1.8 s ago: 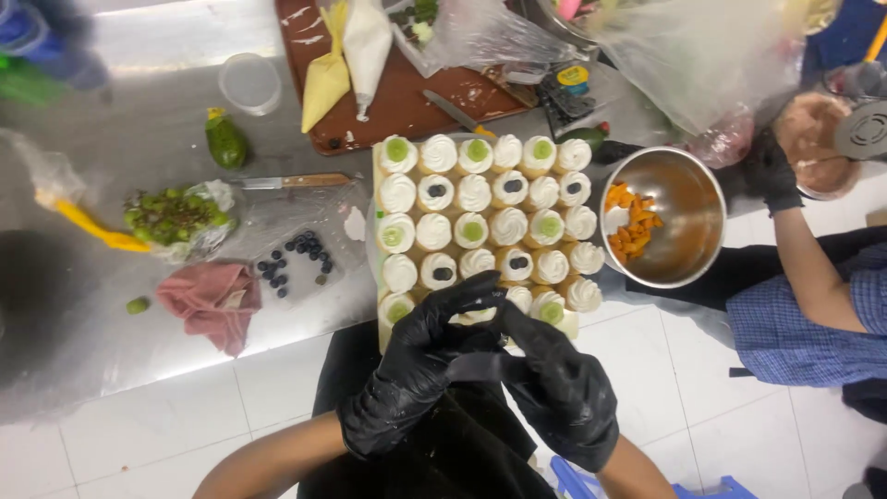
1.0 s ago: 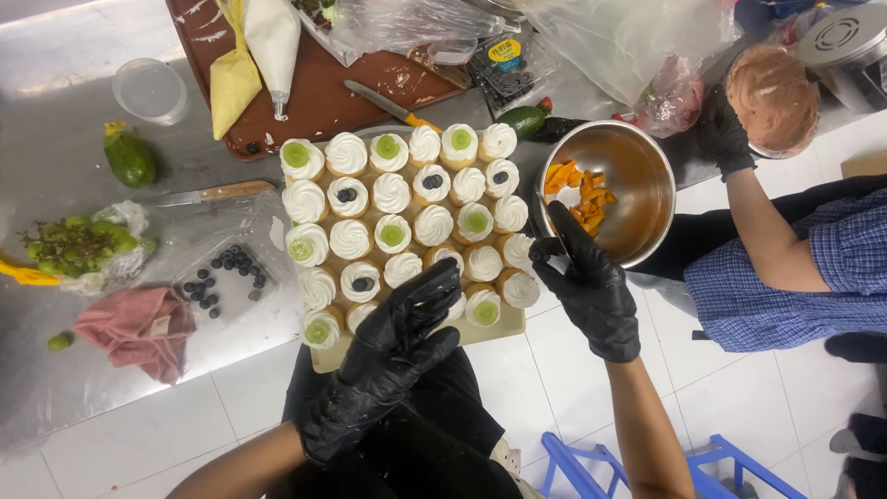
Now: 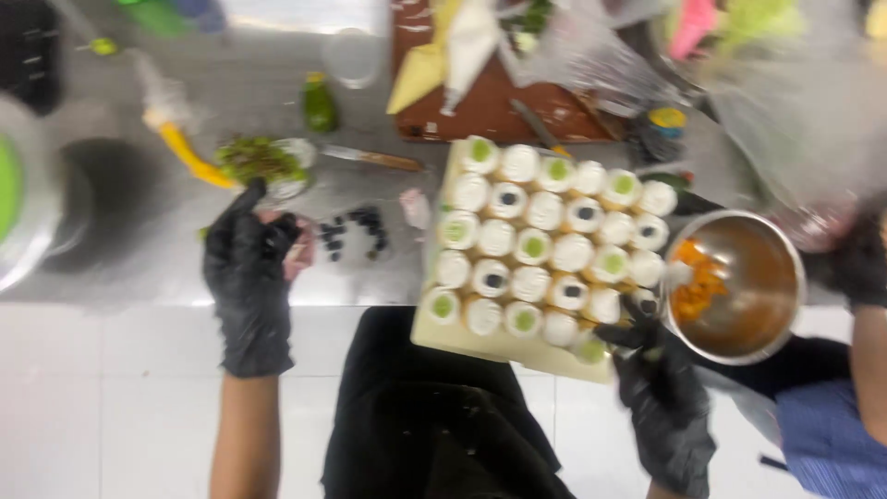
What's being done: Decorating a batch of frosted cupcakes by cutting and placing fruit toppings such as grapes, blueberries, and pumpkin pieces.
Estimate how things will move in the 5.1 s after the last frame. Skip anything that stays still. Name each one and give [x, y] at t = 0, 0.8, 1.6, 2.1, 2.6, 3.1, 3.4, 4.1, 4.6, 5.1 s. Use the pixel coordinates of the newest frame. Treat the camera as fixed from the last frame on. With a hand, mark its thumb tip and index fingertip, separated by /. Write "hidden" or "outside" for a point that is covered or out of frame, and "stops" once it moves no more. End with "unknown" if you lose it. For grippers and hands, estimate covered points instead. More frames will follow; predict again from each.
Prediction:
small wooden-handled knife: [640, 322] [304, 276] [225, 217] [261, 210] [293, 203] [316, 241] [324, 255] [263, 130] [357, 274] [391, 277]
pink cloth: [294, 245] [251, 260] hidden hidden [270, 224] [270, 224] [270, 224] hidden hidden hidden
steel bowl of pumpkin pieces: [733, 287] [733, 287] [733, 287] [712, 261] outside [310, 170] [147, 268] [296, 267] [259, 256] [259, 256]
left hand: [247, 218]/[253, 190] [238, 268]/[252, 260] unknown
right hand: [625, 356]/[633, 343] [273, 255]/[284, 232] [303, 322]/[319, 265] [690, 312]/[685, 299] [861, 369]/[886, 354] [358, 170]/[346, 109] [341, 268]/[352, 246] [301, 175]/[297, 178] [368, 331]/[364, 313] [397, 334]/[394, 321]

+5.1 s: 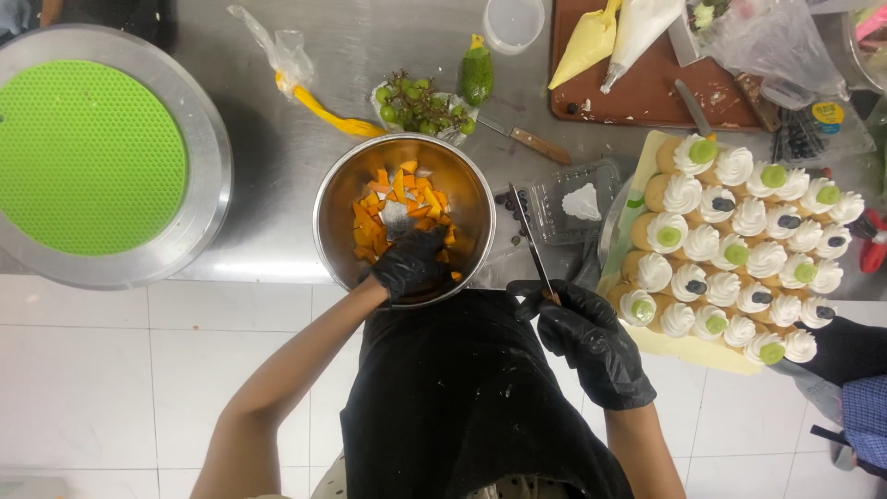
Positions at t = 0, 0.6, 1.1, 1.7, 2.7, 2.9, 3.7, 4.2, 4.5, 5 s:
small wooden-handled knife: [535, 249] [532, 247] [518, 251] [486, 274] [477, 298] [502, 300] [587, 265] [625, 250] [617, 233] [657, 216]
orange pumpkin piece: hidden hidden hidden [462, 257] [510, 306] [508, 306] [592, 265] [618, 256] [638, 242] [660, 220]
left hand: [447, 263]/[447, 229] [420, 286]/[431, 271] [430, 294]/[443, 284] [453, 283]/[471, 257] [480, 338]/[497, 306] [475, 321]/[494, 298] [577, 261]/[599, 263] [606, 273]/[607, 269] [631, 260]/[633, 252] [651, 214]/[658, 213]
right hand: [551, 310]/[535, 294] [546, 304]/[525, 285] [543, 312]/[531, 292] [535, 325]/[529, 287] [528, 355]/[522, 284] [545, 343]/[541, 297] [624, 328]/[628, 269] [660, 318]/[674, 261] [650, 304]/[673, 264] [694, 271]/[678, 231]

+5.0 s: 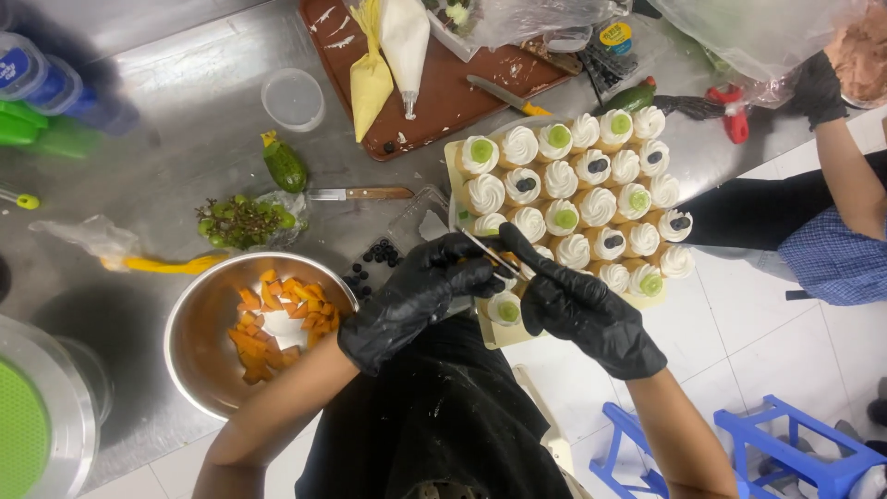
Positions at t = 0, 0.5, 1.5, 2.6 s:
small wooden-handled knife: [496, 256] [564, 234] [525, 232] [526, 225]
orange pumpkin piece: [496, 263] [442, 220] [477, 197] [487, 190]
left hand: [482, 266]/[496, 253] [447, 239]/[452, 223] [483, 210]/[477, 185] [474, 190]/[485, 168]
right hand: [543, 298]/[521, 261] [581, 287]/[575, 239] [556, 293]/[540, 247] [563, 266]/[535, 237]

